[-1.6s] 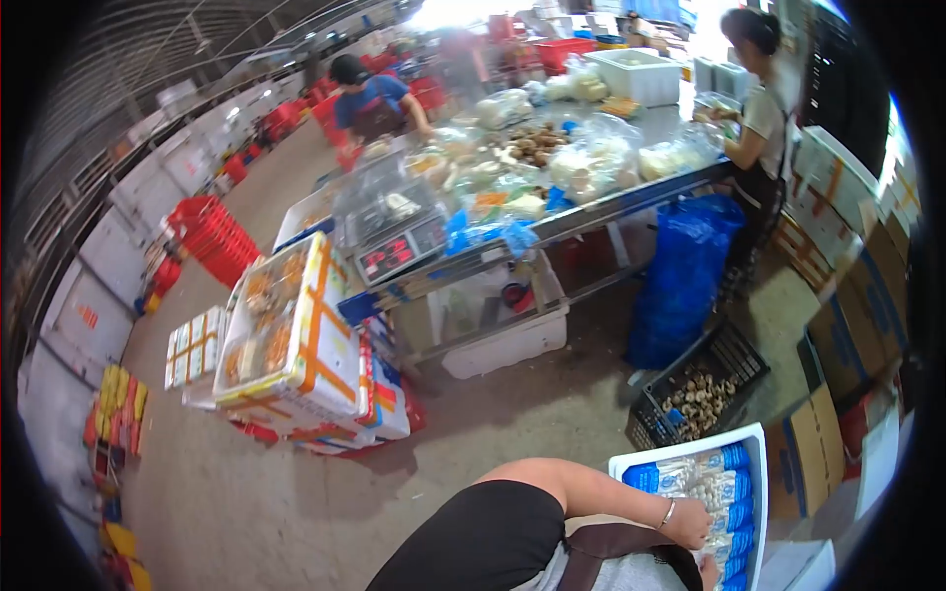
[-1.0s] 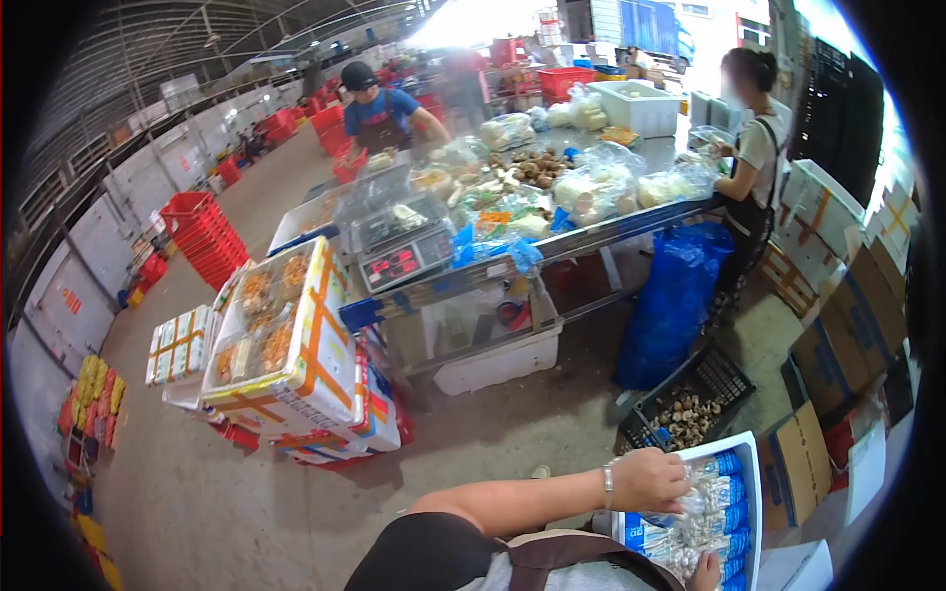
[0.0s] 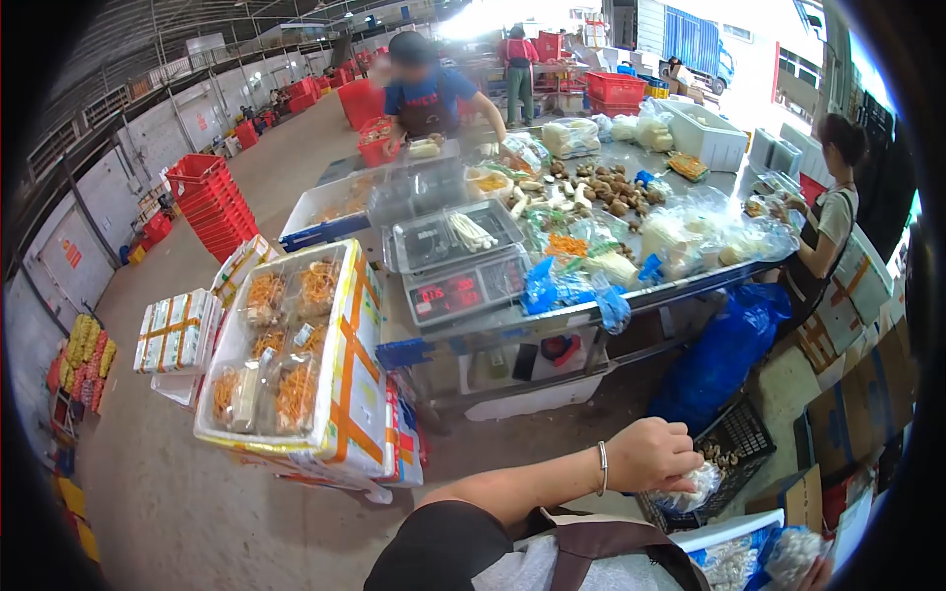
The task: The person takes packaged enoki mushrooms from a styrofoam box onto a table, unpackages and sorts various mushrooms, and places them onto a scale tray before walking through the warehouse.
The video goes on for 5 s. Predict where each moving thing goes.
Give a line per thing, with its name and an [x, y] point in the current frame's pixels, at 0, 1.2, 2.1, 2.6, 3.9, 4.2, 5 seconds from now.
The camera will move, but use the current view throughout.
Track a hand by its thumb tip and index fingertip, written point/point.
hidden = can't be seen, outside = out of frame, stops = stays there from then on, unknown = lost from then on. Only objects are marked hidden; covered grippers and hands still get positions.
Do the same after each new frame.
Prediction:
bunch of blue-and-clear mushroom packs: [684, 486] [659, 143] [637, 187] stops
bunch of blue-and-clear mushroom packs: [786, 558] [721, 150] [649, 204] stops
blue-and-clear pack of white mushrooms: hidden hidden hidden hidden [707, 565] [708, 562] [779, 540]
blue-and-clear pack of white mushrooms: hidden hidden hidden hidden outside outside [724, 586]
left hand: [689, 490]/[695, 464] [662, 114]/[656, 108] [603, 160]/[600, 163] [666, 205]/[669, 207] [705, 564]/[705, 578] [705, 570]/[705, 566] [776, 532]/[780, 537]
right hand: [821, 554]/[826, 547] [724, 120]/[737, 119] [715, 148]/[715, 148] [697, 375]/[693, 386] outside outside [777, 583]/[773, 565]

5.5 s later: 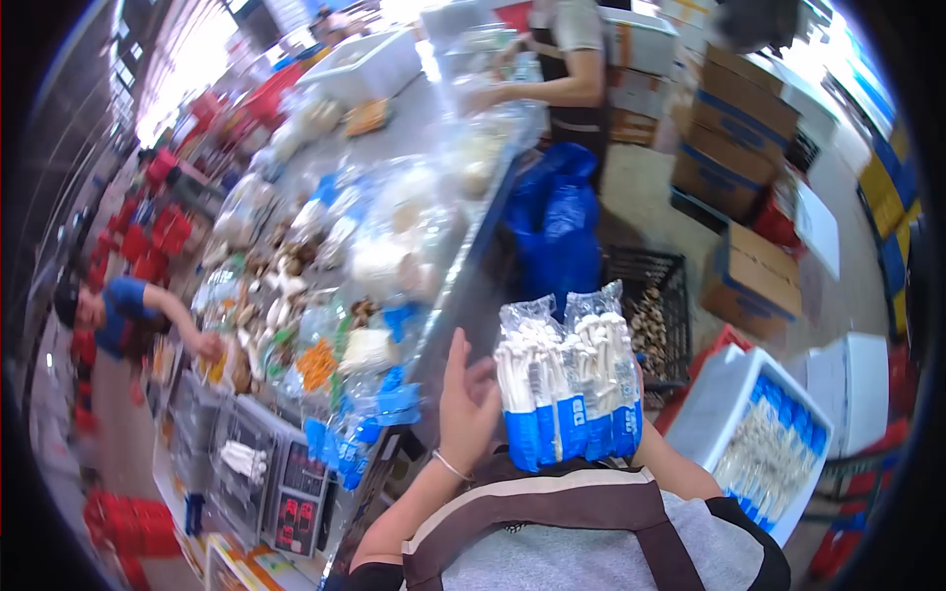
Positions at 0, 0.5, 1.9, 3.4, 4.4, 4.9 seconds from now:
blue-and-clear pack of white mushrooms: [538, 387] [327, 284] [299, 280] [305, 401] [319, 448] [325, 442]
blue-and-clear pack of white mushrooms: [606, 377] [415, 274] [342, 206] stops
left hand: [492, 378]/[478, 343] [321, 295]/[326, 284] [298, 290]/[276, 295] [280, 442]/[279, 444] [320, 452]/[322, 456] [322, 451]/[327, 448]
right hand: [629, 348]/[583, 342] [363, 210]/[351, 227] [280, 209]/[271, 217] [305, 377]/[307, 386] [314, 453]/[315, 447] [314, 453]/[311, 446]

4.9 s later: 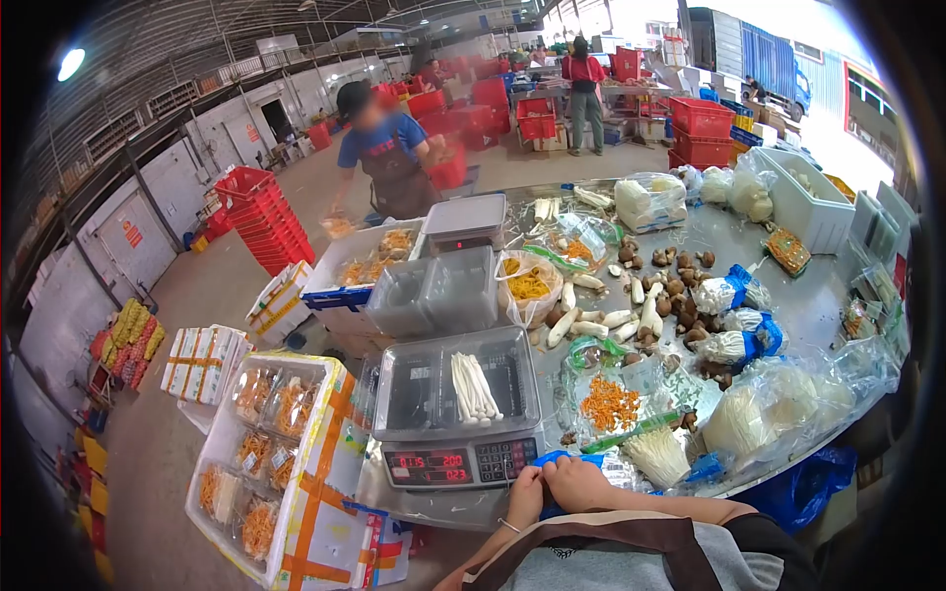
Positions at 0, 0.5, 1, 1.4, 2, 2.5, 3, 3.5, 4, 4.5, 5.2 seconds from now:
blue-and-clear pack of white mushrooms: [562, 477] [552, 482] [564, 482] [575, 489] [576, 484] [588, 490] [590, 496] [594, 494] [591, 489] stops
handful of long white mushrooms: hidden hidden hidden hidden hidden [588, 465] [595, 455] [654, 401] [481, 371] [477, 385] [479, 383]
left hand: [542, 471]/[546, 472] [563, 498]/[565, 482] [556, 491]/[551, 482] [567, 488]/[558, 479] [571, 489]/[552, 475] [580, 501]/[556, 473] [583, 501]/[566, 467] [578, 495]/[563, 467] [529, 491]/[522, 462] [468, 377]/[460, 348] [477, 384]/[465, 358]
right hand: [553, 482]/[556, 474] [558, 464]/[563, 458] [586, 435]/[581, 442] [606, 479]/[608, 473] [606, 486]/[600, 477] [583, 478]/[579, 449] [591, 469]/[589, 447] [664, 379]/[645, 380] [476, 344]/[470, 351] [527, 345]/[517, 346] [562, 297]/[569, 291]

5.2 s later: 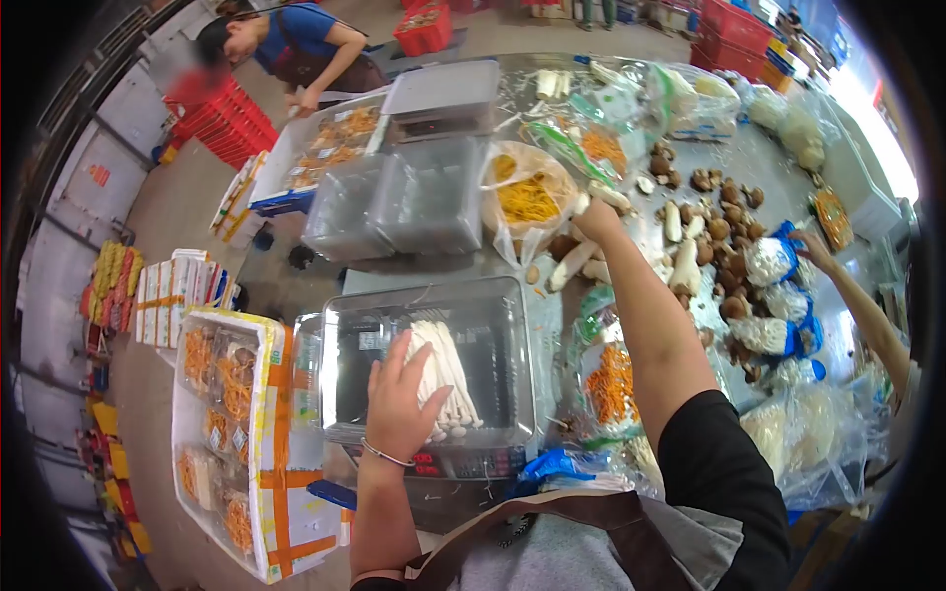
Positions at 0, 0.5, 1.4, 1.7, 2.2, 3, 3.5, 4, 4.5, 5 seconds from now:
king oyster mushroom: [585, 204] [626, 222] [495, 382] stops
large clear plastic bag of enoki: [798, 440] [798, 440] [798, 440] [798, 440] [801, 454] [780, 407] [788, 399] [789, 410] [796, 405] [799, 409]
left hand: [446, 392]/[427, 351] [445, 399]/[430, 356] [444, 430]/[434, 389] [441, 434]/[431, 394] [476, 494]/[469, 464] [598, 527]/[607, 499] [543, 541]/[544, 516] [510, 545]/[509, 520] [523, 547]/[525, 523] [533, 558]/[537, 537]
right hand: [575, 219]/[584, 209] [615, 242]/[621, 214] [513, 421]/[503, 414] [608, 504]/[592, 490] [810, 538]/[820, 528] [818, 448]/[818, 446] [815, 451]/[820, 444] [786, 461]/[784, 466] [777, 453]/[782, 449] [759, 461]/[763, 454]

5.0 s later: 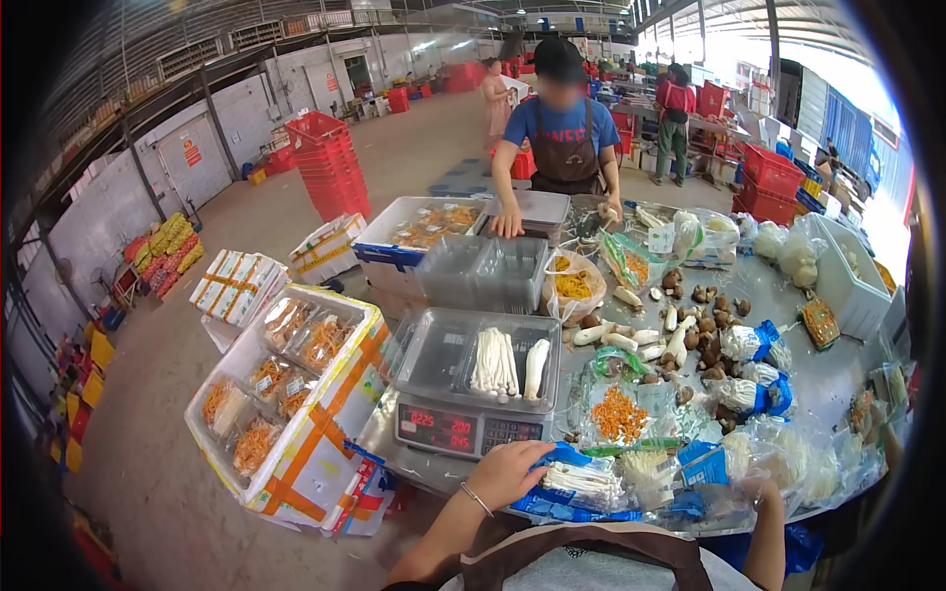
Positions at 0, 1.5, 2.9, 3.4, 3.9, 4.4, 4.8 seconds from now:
enoki mushroom cluster: hidden [839, 462] [662, 422] [655, 434] [655, 436] [657, 420] [654, 426]
large clear plastic bag of enoki: [776, 462] [764, 478] [783, 467] stops
left hand: [545, 469]/[551, 447] [634, 482]/[652, 460] [648, 470]/[633, 400] [647, 471]/[635, 411] [645, 472]/[633, 409] [646, 460]/[629, 417] [647, 449]/[634, 416]
right hand: [733, 486]/[738, 485] [851, 484]/[877, 451] [644, 464]/[660, 420] [659, 448]/[679, 407] [660, 449]/[680, 405] [648, 471]/[668, 404] [650, 457]/[658, 419]

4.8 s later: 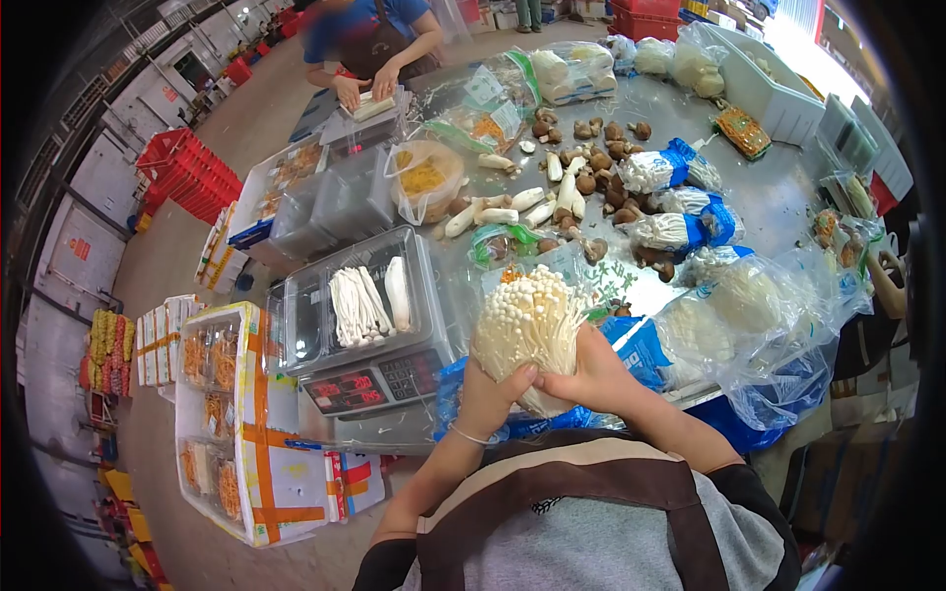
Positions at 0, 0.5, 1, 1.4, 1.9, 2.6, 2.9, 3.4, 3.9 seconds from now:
enoki mushroom cluster: [532, 332] [586, 289] [641, 278] [685, 290] [698, 336] [554, 311] [393, 330] [343, 286] [346, 294]
half cluster of enoki mushrooms: hidden [518, 311] [521, 291] [569, 279] [640, 280] [642, 292] stops
left hand: [533, 366]/[509, 321] [515, 327]/[516, 290] [499, 295]/[517, 271] [562, 268]/[566, 266] [626, 314]/[616, 291] [520, 367]/[517, 330] [404, 366]/[398, 335] [347, 300]/[326, 290] [311, 302]/[298, 290]
right hand: [538, 377]/[536, 320] [583, 312]/[558, 280] [660, 285]/[623, 267] [721, 285]/[668, 269] [667, 372]/[697, 305] [551, 346]/[541, 314] [388, 363]/[393, 334] [457, 296]/[452, 288] [520, 329]/[512, 321]

